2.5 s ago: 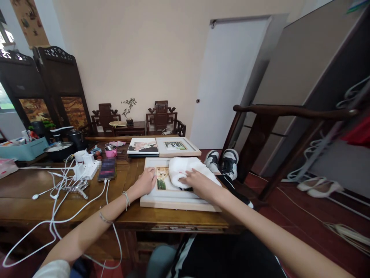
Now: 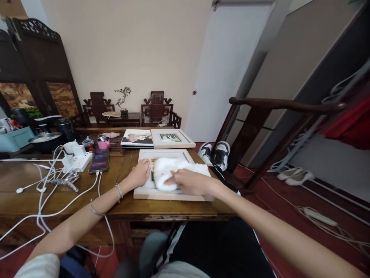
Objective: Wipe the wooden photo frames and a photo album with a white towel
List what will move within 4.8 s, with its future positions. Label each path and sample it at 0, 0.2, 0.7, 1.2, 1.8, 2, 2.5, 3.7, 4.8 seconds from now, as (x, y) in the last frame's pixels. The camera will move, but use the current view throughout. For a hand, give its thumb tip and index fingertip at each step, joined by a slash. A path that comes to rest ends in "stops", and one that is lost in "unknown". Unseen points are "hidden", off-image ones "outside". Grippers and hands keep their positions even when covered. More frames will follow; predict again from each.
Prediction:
white towel: (175, 171) (163, 176) (165, 159) (166, 170) (172, 180) (187, 180) (178, 180) (169, 150) (202, 170)
left hand: (150, 167)/(152, 163) (151, 169)/(155, 167) (149, 160)/(151, 152) (147, 158)/(152, 157) (148, 165)/(154, 162) (149, 167)/(153, 162) stops
right hand: (180, 183)/(162, 187) (172, 186)/(154, 190) (163, 172)/(149, 170) (165, 183)/(148, 183) (164, 196)/(153, 198) (191, 200)/(170, 195) (183, 198)/(162, 195) (166, 158)/(162, 157) (217, 187)/(198, 188)

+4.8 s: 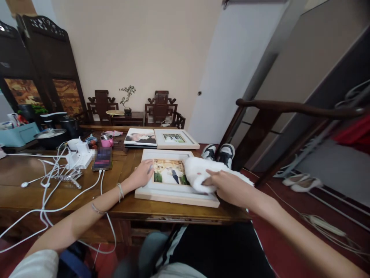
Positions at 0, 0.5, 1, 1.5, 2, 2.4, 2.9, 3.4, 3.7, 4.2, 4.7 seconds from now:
white towel: (208, 173) (196, 152) (209, 191) (185, 149) (197, 179) (187, 156) (190, 142) (186, 179) (182, 167) (177, 175) (179, 156)
right hand: (224, 191)/(203, 191) (198, 160)/(188, 157) (227, 199)/(201, 197) (186, 157)/(177, 152) (211, 196)/(192, 193) (183, 168)/(174, 163) (203, 153)/(186, 152) (197, 194)/(178, 197) (189, 182)/(169, 172) (187, 189)/(163, 189) (178, 167)/(162, 162)

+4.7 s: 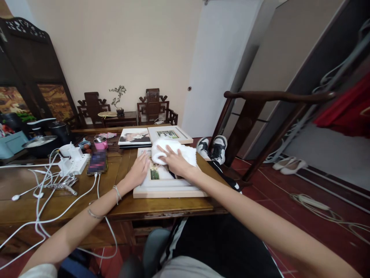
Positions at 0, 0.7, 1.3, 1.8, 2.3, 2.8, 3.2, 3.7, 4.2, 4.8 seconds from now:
white towel: (172, 152) (192, 172) (189, 174) (187, 175) (195, 171) (197, 175) (199, 173) (189, 163) (215, 136) (187, 149)
left hand: (149, 161)/(151, 156) (149, 164)/(149, 161) (152, 164)/(154, 165) (152, 165)/(153, 165) (152, 165)/(153, 165) (151, 164)/(154, 165) (152, 165)/(154, 165) (152, 165)/(154, 165) (152, 165)/(154, 165) (150, 165)/(151, 160)
right hand: (172, 164)/(157, 160) (203, 184)/(184, 192) (196, 194)/(174, 189) (195, 166)/(204, 169) (210, 160)/(204, 150) (212, 166)/(208, 154) (219, 170)/(219, 156) (189, 171)/(191, 175) (213, 128)/(219, 134) (188, 160)/(179, 159)

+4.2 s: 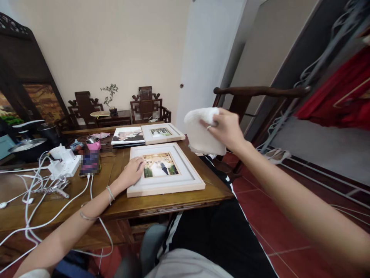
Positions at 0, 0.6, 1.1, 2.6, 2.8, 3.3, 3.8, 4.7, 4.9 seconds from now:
white towel: (203, 132) (178, 146) (181, 154) (182, 145) (193, 162) (179, 146) (191, 167) (190, 169) (187, 171)
right hand: (202, 124)/(207, 130) (180, 157)/(171, 157) (180, 165)/(169, 160) (184, 152)/(177, 157) (197, 173)/(185, 178) (181, 155)/(170, 154) (202, 180)/(185, 187) (202, 182)/(185, 187) (195, 182)/(177, 182)

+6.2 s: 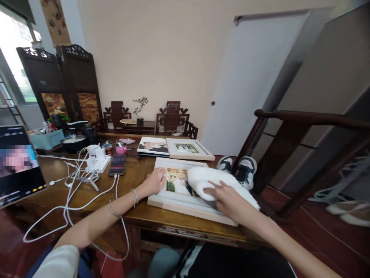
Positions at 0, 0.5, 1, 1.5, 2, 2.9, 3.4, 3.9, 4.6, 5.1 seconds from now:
white towel: (215, 185) (210, 171) (213, 168) (217, 191) (225, 192) (204, 189) (223, 194) (195, 158) (225, 188) (207, 165)
left hand: (165, 177)/(168, 173) (165, 177)/(168, 173) (165, 175)/(168, 171) (166, 175)/(169, 172) (167, 173)/(170, 174) (167, 166)/(168, 162) (174, 175)/(169, 166) (172, 177)/(172, 172) stops
right hand: (223, 201)/(203, 196) (210, 184)/(196, 178) (221, 181)/(205, 176) (222, 212)/(203, 210) (234, 211)/(212, 206) (210, 205)/(191, 206) (235, 216)/(211, 210) (195, 167)/(184, 162) (232, 203)/(213, 204) (204, 173)/(192, 173)

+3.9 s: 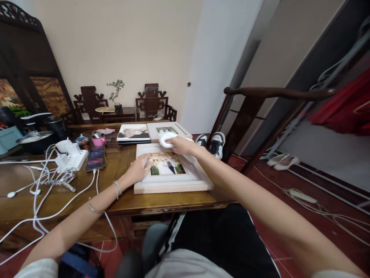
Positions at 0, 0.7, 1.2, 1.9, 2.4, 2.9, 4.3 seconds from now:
white towel: (173, 141) (200, 165) (184, 146) (178, 142) (180, 163) (176, 155) (173, 150)
right hand: (173, 149)/(163, 146) (206, 177)/(191, 181) (182, 154)/(172, 155) (183, 153)/(172, 155) (186, 183)/(168, 177) (176, 167)/(163, 163) (179, 161)/(164, 159)

